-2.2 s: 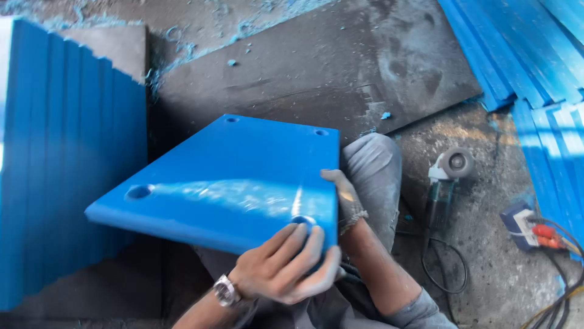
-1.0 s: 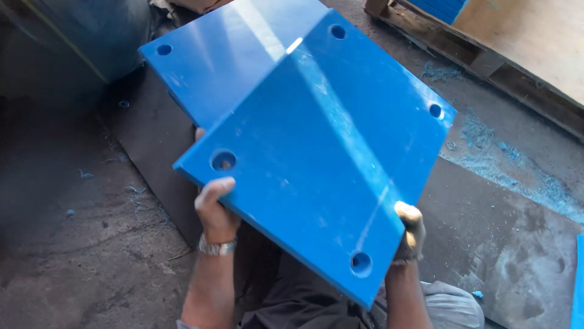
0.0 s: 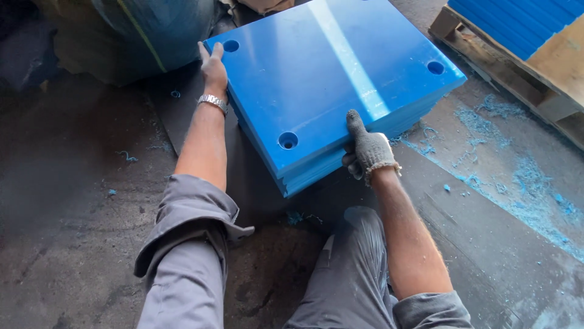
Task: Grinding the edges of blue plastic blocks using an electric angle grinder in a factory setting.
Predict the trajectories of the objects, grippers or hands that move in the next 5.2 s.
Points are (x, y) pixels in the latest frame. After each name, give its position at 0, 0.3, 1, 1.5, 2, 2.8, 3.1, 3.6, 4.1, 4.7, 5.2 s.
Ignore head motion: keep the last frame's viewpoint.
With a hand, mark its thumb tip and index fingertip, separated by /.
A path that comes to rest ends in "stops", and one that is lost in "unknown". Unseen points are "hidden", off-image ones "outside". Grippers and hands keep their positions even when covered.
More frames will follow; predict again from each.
blue plastic plate with four holes: (333, 69) (336, 72) (478, 142) stops
blue plastic plate with four holes: hidden hidden hidden outside outside outside outside outside (564, 328) outside outside
left hand: (215, 43)/(198, 42) (225, 48)/(203, 37) (333, 114)/(329, 92) outside outside outside outside outside (443, 248)/(428, 240) (479, 229)/(508, 200) (468, 243)/(480, 223)
right hand: (350, 112)/(351, 149) (368, 103)/(358, 147) (403, 213)/(398, 226) outside outside outside outside outside outside outside outside

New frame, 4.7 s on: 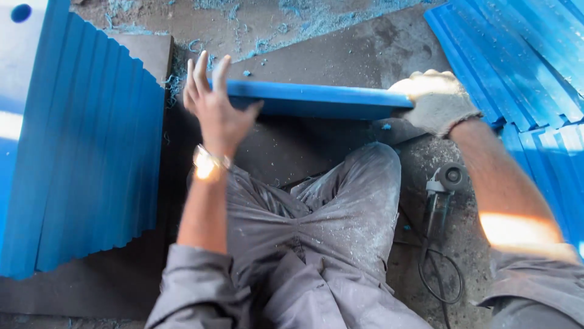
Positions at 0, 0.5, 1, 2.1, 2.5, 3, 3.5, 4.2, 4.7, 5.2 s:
blue plastic plate with four holes: (308, 99) (330, 100) (345, 90) (340, 141) (321, 103) (314, 106) (330, 114) (323, 113) (309, 114) (306, 111)
electric angle grinder: (441, 198) (441, 198) (441, 198) hidden hidden hidden (449, 200) (450, 201) (380, 187) (314, 217)
left hand: (253, 98)/(222, 58) (264, 115)/(246, 94) (328, 107)/(330, 77) (242, 165)/(248, 166) (249, 144)/(247, 127) (262, 148)/(249, 142) (250, 148)/(252, 140) (244, 147)/(254, 145) stops
right hand: (384, 125)/(388, 97) (399, 111)/(407, 93) (401, 94)/(412, 78) (431, 161)/(418, 142) (407, 105)/(396, 96) (414, 145)/(413, 130) (422, 217)/(451, 220) (456, 211)/(430, 188) (380, 197)/(363, 183) (312, 239)/(305, 215)

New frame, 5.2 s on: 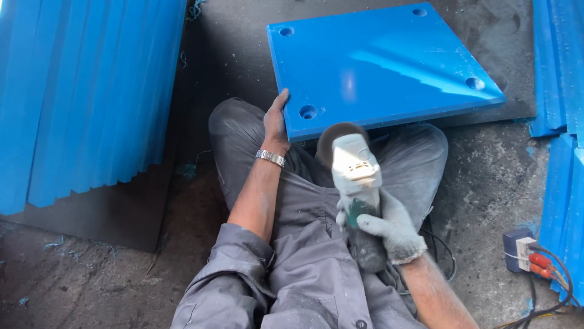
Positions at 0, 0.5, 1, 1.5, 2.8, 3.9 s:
blue plastic plate with four holes: (379, 69) (384, 68) (382, 72) (384, 75) (382, 82) (372, 82)
electric angle grinder: (358, 192) (319, 190) (376, 177) (373, 182) (404, 182) (421, 178)
right hand: (359, 219)/(350, 189) (314, 214)/(315, 194) (369, 195)/(365, 175) (368, 204)/(366, 179) (400, 198)/(392, 179) (415, 191)/(408, 170)

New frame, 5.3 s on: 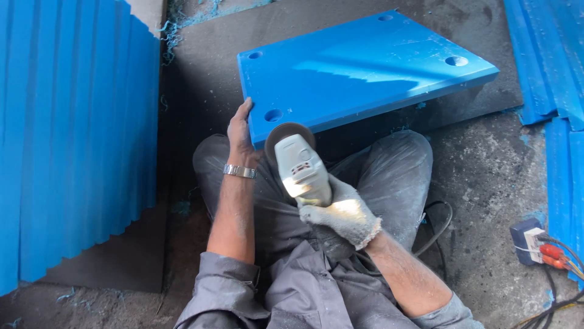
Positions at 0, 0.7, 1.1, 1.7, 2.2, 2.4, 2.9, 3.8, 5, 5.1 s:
blue plastic plate with four holes: (356, 75) (347, 84) (342, 80) (344, 75) (348, 79) (358, 69) (368, 36) (385, 65) (368, 12) outside
electric angle grinder: (306, 181) (500, 143) (350, 177) (412, 144) (504, 168) (490, 182) (479, 166) (472, 123) (521, 196) (526, 193)
left hand: (247, 100)/(260, 102) (241, 102)/(255, 97) (232, 97)/(248, 95) (232, 92)/(245, 91) (244, 98)/(254, 98) (245, 100)/(242, 94) (275, 72)/(242, 50) (344, 90)/(341, 70) outside outside
right hand: (302, 213)/(300, 186) (505, 149)/(484, 137) (344, 202)/(344, 181) (403, 159)/(397, 135) (509, 174)/(491, 154) (491, 188)/(479, 170) (473, 180)/(458, 159) (468, 133)/(452, 118) (522, 200)/(504, 182) (529, 196)/(512, 177)

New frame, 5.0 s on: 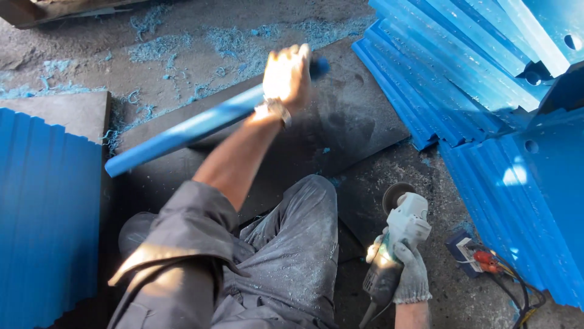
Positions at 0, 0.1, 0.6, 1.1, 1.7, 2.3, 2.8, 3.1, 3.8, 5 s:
blue plastic plate with four holes: (214, 119) (222, 92) (260, 98) (217, 138) (216, 147) (208, 150) (211, 149) (217, 148) (213, 147) (211, 151)
electric angle grinder: (398, 242) (400, 238) (379, 236) (348, 214) (346, 187) (304, 194) (304, 196) (332, 191) (313, 199) (259, 207)
left hand: (314, 79)/(305, 56) (307, 40)/(298, 17) (196, 121)/(174, 99) (157, 167)/(125, 148) (155, 178)/(123, 157) (155, 178)/(124, 159) (161, 182)/(130, 161) (160, 182)/(129, 163) (161, 180)/(126, 160) (175, 187)/(139, 172)
right hand: (395, 247)/(386, 231) (399, 242)/(389, 224) (372, 246)/(365, 221) (340, 231)/(339, 204) (337, 197)/(334, 178) (288, 210)/(296, 193) (288, 211)/(295, 195) (318, 202)/(321, 186) (299, 215)/(304, 196) (238, 223)/(252, 208)

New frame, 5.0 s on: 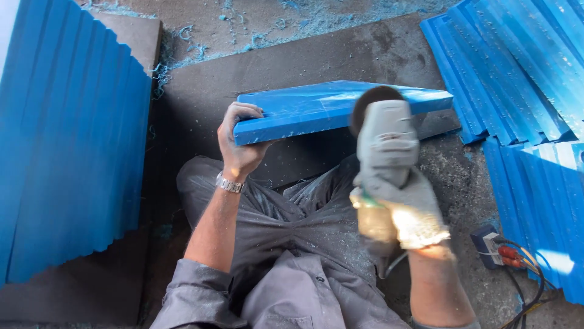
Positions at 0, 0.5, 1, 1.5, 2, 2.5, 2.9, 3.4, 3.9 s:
blue plastic plate with four holes: (333, 108) (336, 109) (336, 107) (330, 109) (329, 108) (331, 117) (333, 122) (333, 131) (325, 140)
electric angle grinder: (383, 169) (387, 175) (376, 176) (289, 185) (295, 187) (312, 228) (290, 242) (443, 217) (431, 241)
left hand: (285, 139)/(259, 117) (288, 140)/(263, 118) (288, 140)/(265, 119) (282, 137)/(263, 119) (287, 137)/(265, 119) (290, 158)/(270, 132) (291, 162)/(272, 142) (281, 176)/(271, 151) (287, 183)/(288, 171)
right hand: (365, 180)/(367, 170) (367, 191)/(371, 169) (358, 196)/(356, 172) (278, 212)/(285, 175) (286, 214)/(292, 185) (309, 249)/(307, 215) (281, 255)/(279, 234) (450, 217)/(425, 205) (438, 251)/(414, 226)

